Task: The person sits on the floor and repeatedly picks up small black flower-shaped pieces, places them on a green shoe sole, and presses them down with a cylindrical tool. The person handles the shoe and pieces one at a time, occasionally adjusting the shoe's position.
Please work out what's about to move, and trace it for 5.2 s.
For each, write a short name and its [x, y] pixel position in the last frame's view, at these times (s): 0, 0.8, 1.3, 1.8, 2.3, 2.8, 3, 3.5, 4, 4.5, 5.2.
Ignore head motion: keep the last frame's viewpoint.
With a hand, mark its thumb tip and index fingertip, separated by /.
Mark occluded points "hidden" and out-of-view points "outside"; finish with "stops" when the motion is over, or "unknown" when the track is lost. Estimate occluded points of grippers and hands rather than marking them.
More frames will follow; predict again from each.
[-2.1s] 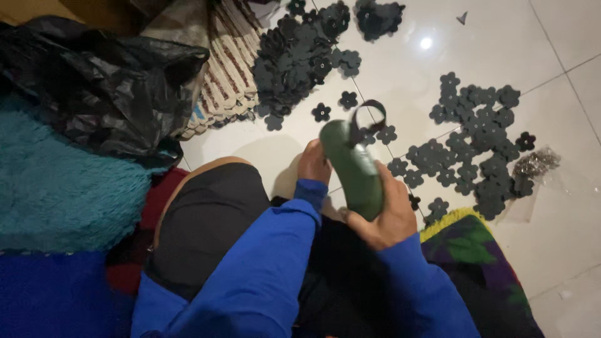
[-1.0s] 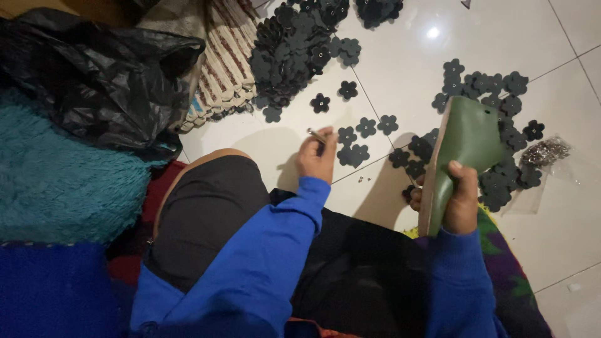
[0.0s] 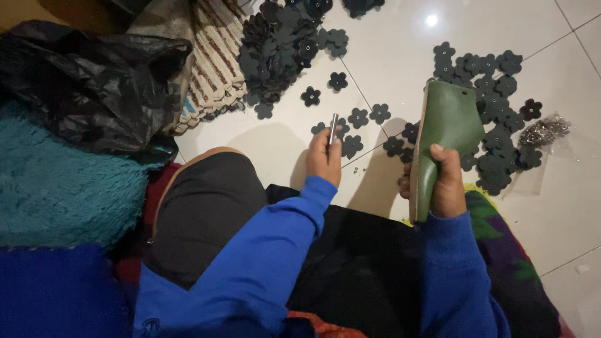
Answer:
green shoe last: [446, 134] [437, 137] [434, 138] [432, 138] [431, 138] [430, 138] [423, 132] [377, 151] [379, 147] [372, 147] [443, 134]
cylindrical metal punch: [333, 130] [331, 130] [330, 131] [335, 133] [342, 135] [346, 137] [349, 139] hidden hidden hidden [328, 132]
left hand: [338, 140]/[337, 128] [348, 138]/[342, 129] [346, 139]/[339, 131] [350, 139]/[344, 131] [351, 143]/[345, 134] [354, 145]/[348, 133] [354, 147]/[350, 132] [361, 146]/[359, 138] [361, 146]/[360, 135] [360, 148]/[362, 136] [344, 137]/[339, 132]
right hand: [441, 146]/[414, 159] [430, 151]/[405, 162] [427, 151]/[404, 162] [424, 152]/[404, 163] [423, 152]/[403, 162] [418, 153]/[403, 160] [400, 163]/[411, 147] [374, 194]/[414, 144] [372, 191]/[409, 141] [368, 190]/[404, 137] [426, 157]/[424, 150]

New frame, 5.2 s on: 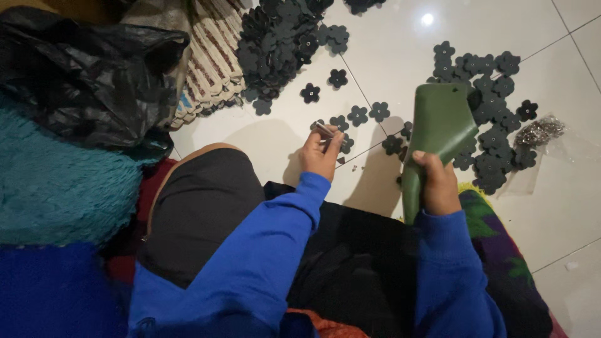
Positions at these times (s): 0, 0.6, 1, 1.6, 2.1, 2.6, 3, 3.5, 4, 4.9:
green shoe last: [439, 133] [428, 134] [423, 134] [418, 135] [410, 134] [349, 154] [378, 147] [351, 155] [355, 160] [449, 135]
cylindrical metal punch: [325, 130] [312, 138] [309, 140] [308, 138] [328, 144] hidden hidden hidden hidden [330, 131]
left hand: [340, 135]/[336, 129] [328, 141]/[322, 136] [324, 143]/[319, 138] [325, 142]/[318, 137] [337, 148]/[330, 139] [333, 152]/[333, 140] [339, 150]/[333, 139] [334, 152]/[332, 139] [337, 152]/[336, 141] [350, 143]/[324, 137]
right hand: [422, 156]/[420, 149] [413, 157]/[409, 153] [409, 157]/[405, 151] [404, 159]/[405, 152] [392, 165]/[404, 148] [349, 199]/[377, 143] [354, 201]/[379, 147] [349, 202]/[378, 140] [357, 204]/[381, 148] [442, 164]/[414, 169]

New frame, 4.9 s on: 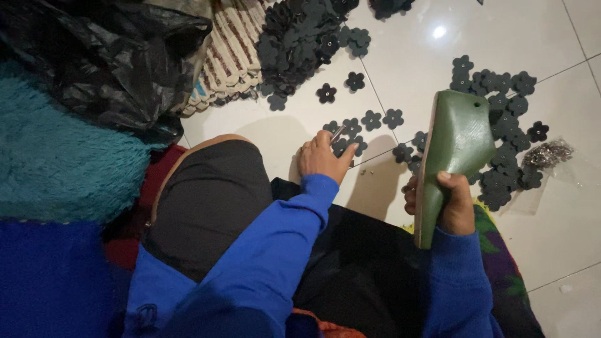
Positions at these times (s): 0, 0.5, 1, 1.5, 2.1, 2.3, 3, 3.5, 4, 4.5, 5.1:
green shoe last: [456, 148] [440, 147] [423, 150] [413, 153] [404, 155] [414, 151] [389, 160] [398, 157] [409, 171] [402, 173] [384, 180]
cylindrical metal punch: [337, 133] [341, 127] [323, 137] [333, 136] [338, 140] [339, 139] [339, 138] [339, 137] stops
left hand: [356, 147]/[330, 138] [359, 142]/[334, 134] [330, 138]/[321, 142] [335, 140]/[324, 142] [340, 144]/[331, 145] [341, 144]/[331, 142] [341, 142]/[331, 140] [341, 140]/[332, 136] stops
right hand: [447, 176]/[418, 179] [418, 175]/[422, 166] [402, 184]/[449, 155] [396, 188]/[439, 153] [392, 190]/[433, 153] [391, 189]/[438, 151] [378, 199]/[415, 153] [384, 198]/[424, 152] [394, 214]/[437, 167] [392, 214]/[431, 166] [382, 221]/[412, 170]

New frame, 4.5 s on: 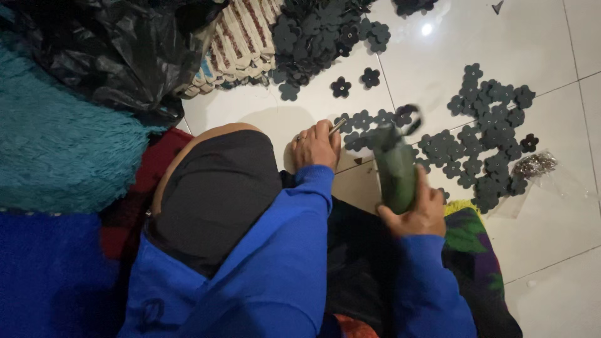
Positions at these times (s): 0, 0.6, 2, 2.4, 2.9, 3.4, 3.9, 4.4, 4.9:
green shoe last: [394, 170] [375, 175] [381, 145] [404, 137] [490, 145] [524, 160] [504, 157] [487, 152] [484, 152]
cylindrical metal punch: [337, 127] [338, 126] [339, 126] [346, 130] [340, 138] [388, 126] [432, 150] [321, 90] [325, 92]
left hand: [337, 131]/[329, 125] [336, 129]/[329, 124] [328, 132]/[329, 114] [334, 139]/[342, 111] [334, 143]/[340, 118] [381, 122]/[391, 97] [417, 142]/[441, 127] [330, 97]/[320, 81] [320, 97]/[322, 79]
right hand: [381, 209]/[423, 165] [371, 214]/[404, 167] [365, 186]/[407, 141] [381, 173]/[421, 140] [438, 175]/[446, 166] [473, 189]/[475, 172] [456, 183]/[460, 170] [451, 176]/[451, 164] [451, 175]/[447, 162]

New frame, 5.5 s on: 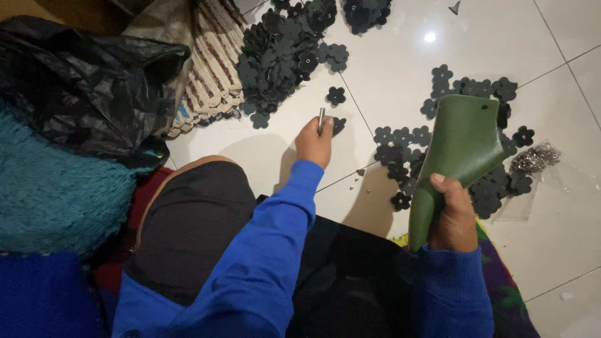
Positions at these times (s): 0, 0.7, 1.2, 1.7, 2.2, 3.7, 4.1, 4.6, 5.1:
green shoe last: [460, 152] [426, 156] [415, 163] stops
cylindrical metal punch: [321, 119] [317, 123] [320, 157] [343, 166] [345, 169] [337, 164] [340, 168] [337, 167] [336, 167]
black flower-shaped piece: [336, 126] [335, 131] [330, 170] [349, 171] [351, 175] [345, 168] [352, 167] stops
left hand: [330, 120]/[330, 123] [328, 124]/[328, 126] [333, 160]/[332, 161] [354, 167]/[353, 170] [357, 173]/[356, 177] [348, 166]/[351, 171] [352, 174]/[352, 183] [347, 172]/[350, 177] [349, 173]/[351, 176]
right hand: [441, 178]/[432, 170] [404, 176]/[428, 161] [378, 180]/[384, 166] [358, 179]/[361, 169] [361, 180]/[363, 172] [350, 181]/[356, 180] stops

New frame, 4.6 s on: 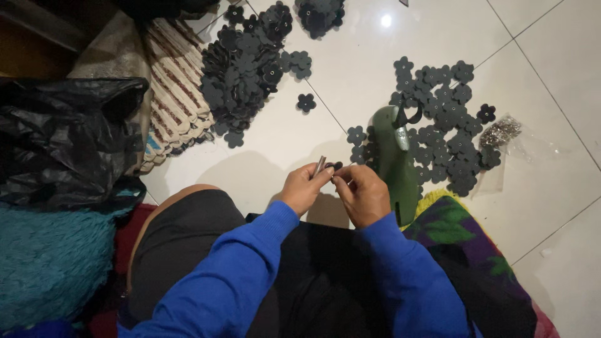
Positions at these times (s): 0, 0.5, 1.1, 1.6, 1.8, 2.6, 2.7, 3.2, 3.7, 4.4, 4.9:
cylindrical metal punch: [319, 167] [318, 167] [325, 165] [327, 167] [327, 167] [326, 166] [326, 165] [325, 163] [327, 166] [321, 140] [324, 145]
black flower-shaped piece: [334, 169] [335, 169] [343, 165] [345, 167] [345, 168] [342, 167] [342, 166] [342, 167] [342, 168] [331, 153] [324, 143]
left hand: [330, 171]/[333, 174] [332, 172]/[334, 173] [340, 171]/[343, 169] [342, 173]/[346, 171] [343, 174]/[345, 173] [341, 173]/[341, 171] [342, 173]/[341, 171] [342, 171]/[341, 165] [342, 173]/[340, 168] [317, 144]/[316, 140] [324, 152]/[322, 144]
right hand: [335, 180]/[339, 175] [339, 179]/[342, 178] [349, 173]/[351, 170] [349, 176]/[354, 172] [348, 176]/[358, 171] [348, 175]/[353, 173] [347, 175]/[352, 174] [346, 177]/[352, 174] [350, 175]/[353, 175] [357, 175]/[360, 167] [350, 182]/[351, 177]

